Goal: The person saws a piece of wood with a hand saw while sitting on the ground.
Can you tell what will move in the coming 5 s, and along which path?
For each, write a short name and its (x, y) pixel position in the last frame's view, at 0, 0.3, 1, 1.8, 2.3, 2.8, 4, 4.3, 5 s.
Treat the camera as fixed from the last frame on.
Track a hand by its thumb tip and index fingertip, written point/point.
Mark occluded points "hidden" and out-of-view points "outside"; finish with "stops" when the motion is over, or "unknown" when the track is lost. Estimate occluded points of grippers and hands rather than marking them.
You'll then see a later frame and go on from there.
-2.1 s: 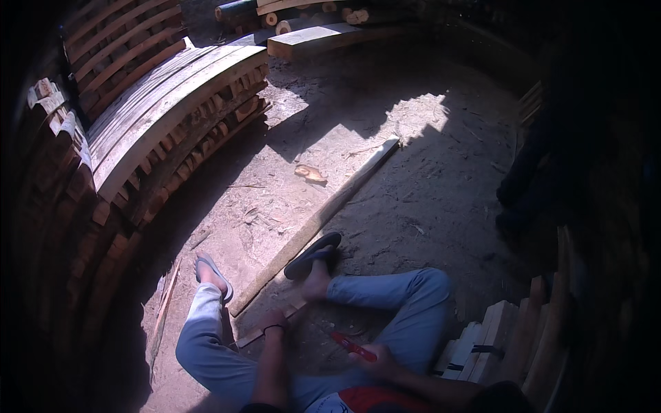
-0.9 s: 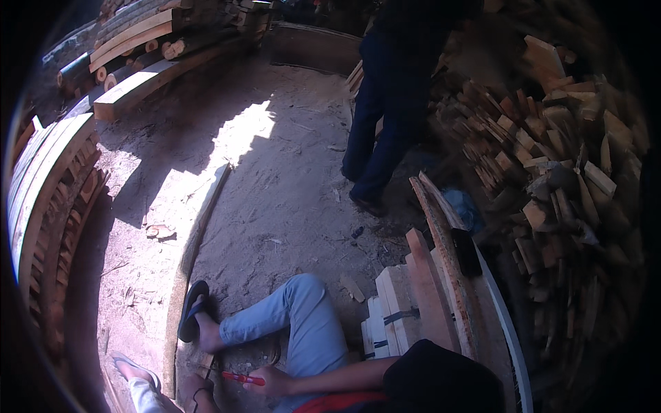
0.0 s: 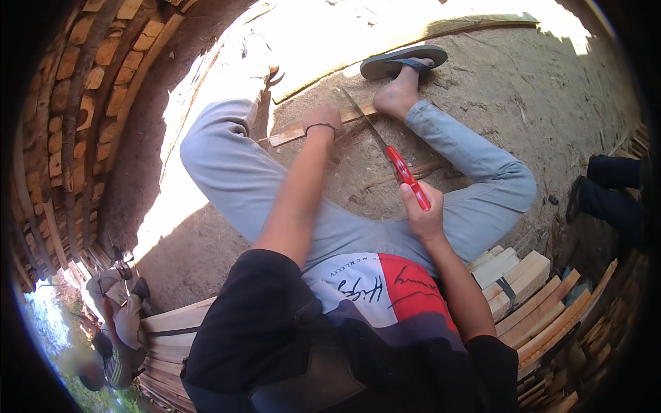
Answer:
hand saw with red handle: (388, 151) (416, 173) (387, 145) (419, 173) (417, 176) (414, 176) (462, 157) (438, 165) (441, 160)
short flat wooden strip: (322, 124) (318, 124) (322, 126) (318, 128) (319, 128) (322, 132) (321, 80) (329, 71) (322, 117)
left hand: (335, 123)/(332, 121) (331, 121)/(328, 120) (336, 123)/(334, 120) (331, 127)/(329, 124) (331, 127)/(328, 127) (336, 131)/(331, 131) (331, 79)/(328, 78) (344, 72)/(344, 67) (330, 126)/(321, 121)
right hand: (409, 185)/(411, 202) (444, 211)/(443, 231) (402, 176)/(409, 191) (451, 207)/(446, 223) (444, 210)/(439, 229) (438, 205)/(436, 223) (491, 214)/(479, 229) (469, 214)/(461, 228) (469, 211)/(463, 224)

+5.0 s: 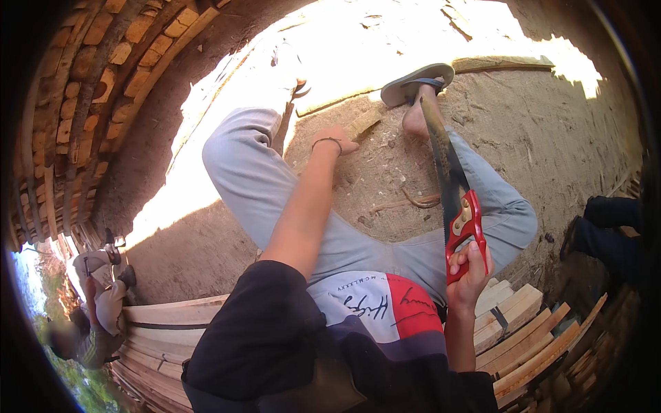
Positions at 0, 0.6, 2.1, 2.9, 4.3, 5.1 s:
hand saw with red handle: (454, 192) (438, 190) (402, 182) (417, 201) (404, 204) (406, 173)
short flat wooden strip: (341, 137) (341, 142) (328, 145) hidden (330, 140) (330, 146)
right hand: (475, 241)/(469, 253) (454, 245)/(449, 256) (415, 212)/(410, 229) (457, 233)/(450, 252) (428, 238)/(425, 254) (428, 206)/(423, 223)

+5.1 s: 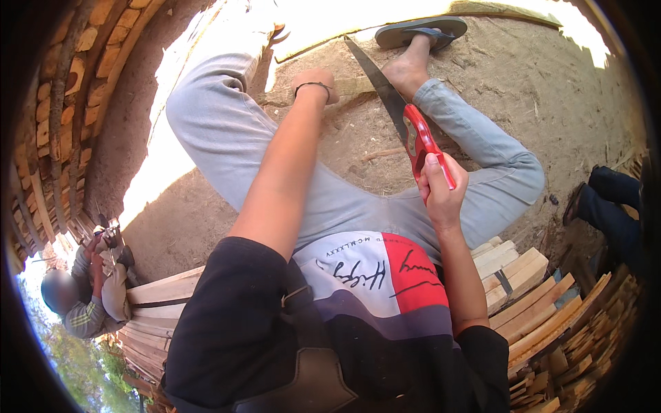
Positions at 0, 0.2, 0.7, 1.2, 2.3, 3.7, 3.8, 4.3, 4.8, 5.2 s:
hand saw with red handle: (404, 115) (384, 102) (402, 148) (418, 171) (390, 118) (413, 151) (431, 151) (431, 123) (390, 108) (389, 112)
short flat wooden strip: (315, 91) (314, 91) (311, 89) (314, 89) (310, 94) (309, 90) (313, 87) (329, 84) (315, 91) (312, 85)
left hand: (325, 95)/(322, 91) (324, 95)/(321, 91) (320, 91)/(316, 88) (323, 91)/(318, 89) (322, 92)/(318, 90) (328, 89)/(318, 86) (333, 92)/(319, 86) (353, 83)/(331, 91) (327, 95)/(324, 90) (324, 87)/(321, 79)
right hand: (431, 154)/(425, 174) (408, 134)/(406, 156) (425, 186)/(422, 205) (455, 225)/(442, 242) (420, 145)/(415, 169) (444, 189)/(435, 209) (463, 200)/(452, 218) (454, 174)/(446, 187) (410, 147)/(409, 166) (407, 148)/(408, 167)

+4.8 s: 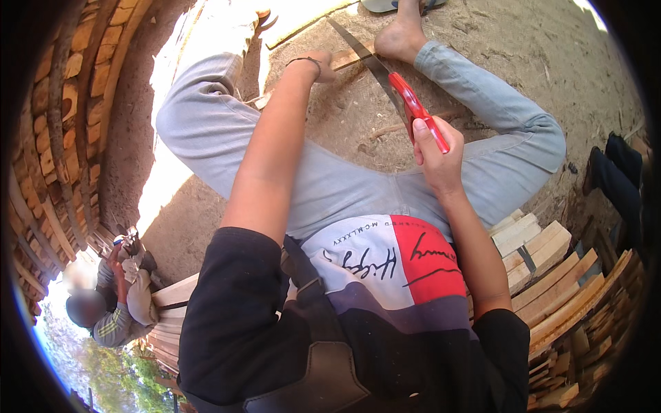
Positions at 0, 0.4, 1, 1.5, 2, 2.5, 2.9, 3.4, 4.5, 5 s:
hand saw with red handle: (389, 81) (389, 85) (414, 111) (397, 98) (383, 80) (395, 84) (391, 84) (414, 109) (386, 69) (402, 83)
left hand: (324, 75)/(321, 70) (321, 67)/(317, 59) (322, 72)/(318, 67) (320, 73)/(316, 67) (322, 66)/(318, 62) (326, 67)/(323, 62) stops
right hand: (416, 121)/(418, 142) (413, 122)/(417, 142) (446, 141)/(442, 162) (424, 136)/(426, 153) (403, 119)/(407, 130) (420, 131)/(423, 141) (415, 131)/(418, 142) (441, 150)/(441, 162) (411, 97)/(416, 114) (434, 120)/(436, 136)

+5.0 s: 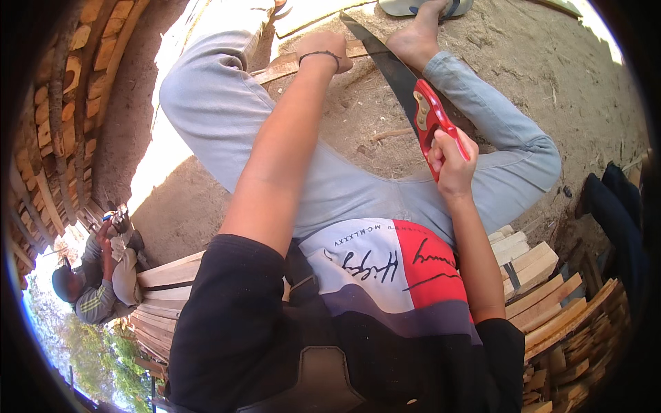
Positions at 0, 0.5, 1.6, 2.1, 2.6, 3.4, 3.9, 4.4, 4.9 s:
hand saw with red handle: (412, 91) (421, 117) (512, 112) (524, 88) (512, 95) (497, 93) (456, 98) (508, 94) (509, 63)
short flat wooden strip: (317, 59) (313, 57) outside outside outside (339, 10) (367, 23) (389, 50) (404, 71)
long wooden plank with bark: (317, 13) (317, 13) (317, 13) (317, 13) (317, 13) (317, 13) (317, 13) (317, 13) outside
left hand: (336, 61)/(333, 55) (329, 55)/(325, 50) outside outside outside outside (387, 36)/(362, 13) (374, 73)/(357, 53) (308, 33)/(290, 30)
right hand: (439, 132)/(440, 148) (447, 158)/(444, 171) (524, 208)/(513, 212) (523, 175)/(512, 179) (511, 172)/(505, 173) (496, 169)/(489, 172) (462, 177)/(459, 182) (505, 199)/(500, 198) (518, 155)/(515, 157)

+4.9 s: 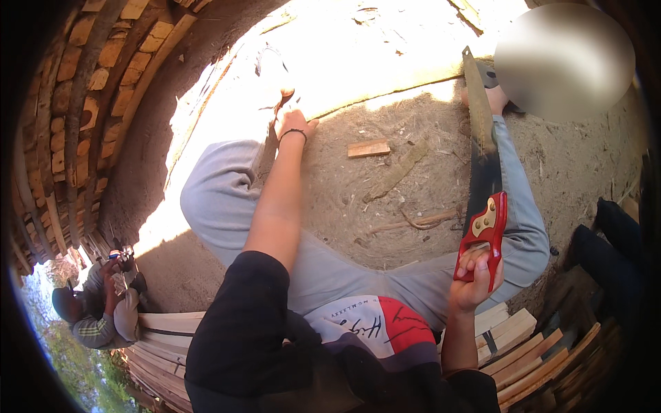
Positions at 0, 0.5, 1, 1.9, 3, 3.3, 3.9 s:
hand saw with red handle: (484, 176) (508, 178) (460, 220) (377, 214) (359, 218) (367, 208) (377, 207)
long wooden plank with bark: (429, 80) (434, 97) (438, 128) (419, 125) (429, 118) (421, 116) (427, 129)
left hand: (314, 122)/(297, 117) (326, 156)/(312, 146) (353, 161)/(329, 154) (340, 168)/(328, 150) (333, 163)/(319, 149) (309, 148)/(308, 151) (317, 161)/(313, 159)
right hand: (482, 259)/(480, 259) (501, 259)/(495, 261) (455, 296)/(453, 296) (397, 259)/(405, 268) (375, 262)/(387, 269) (380, 260)/(390, 265) (391, 259)/(397, 264)

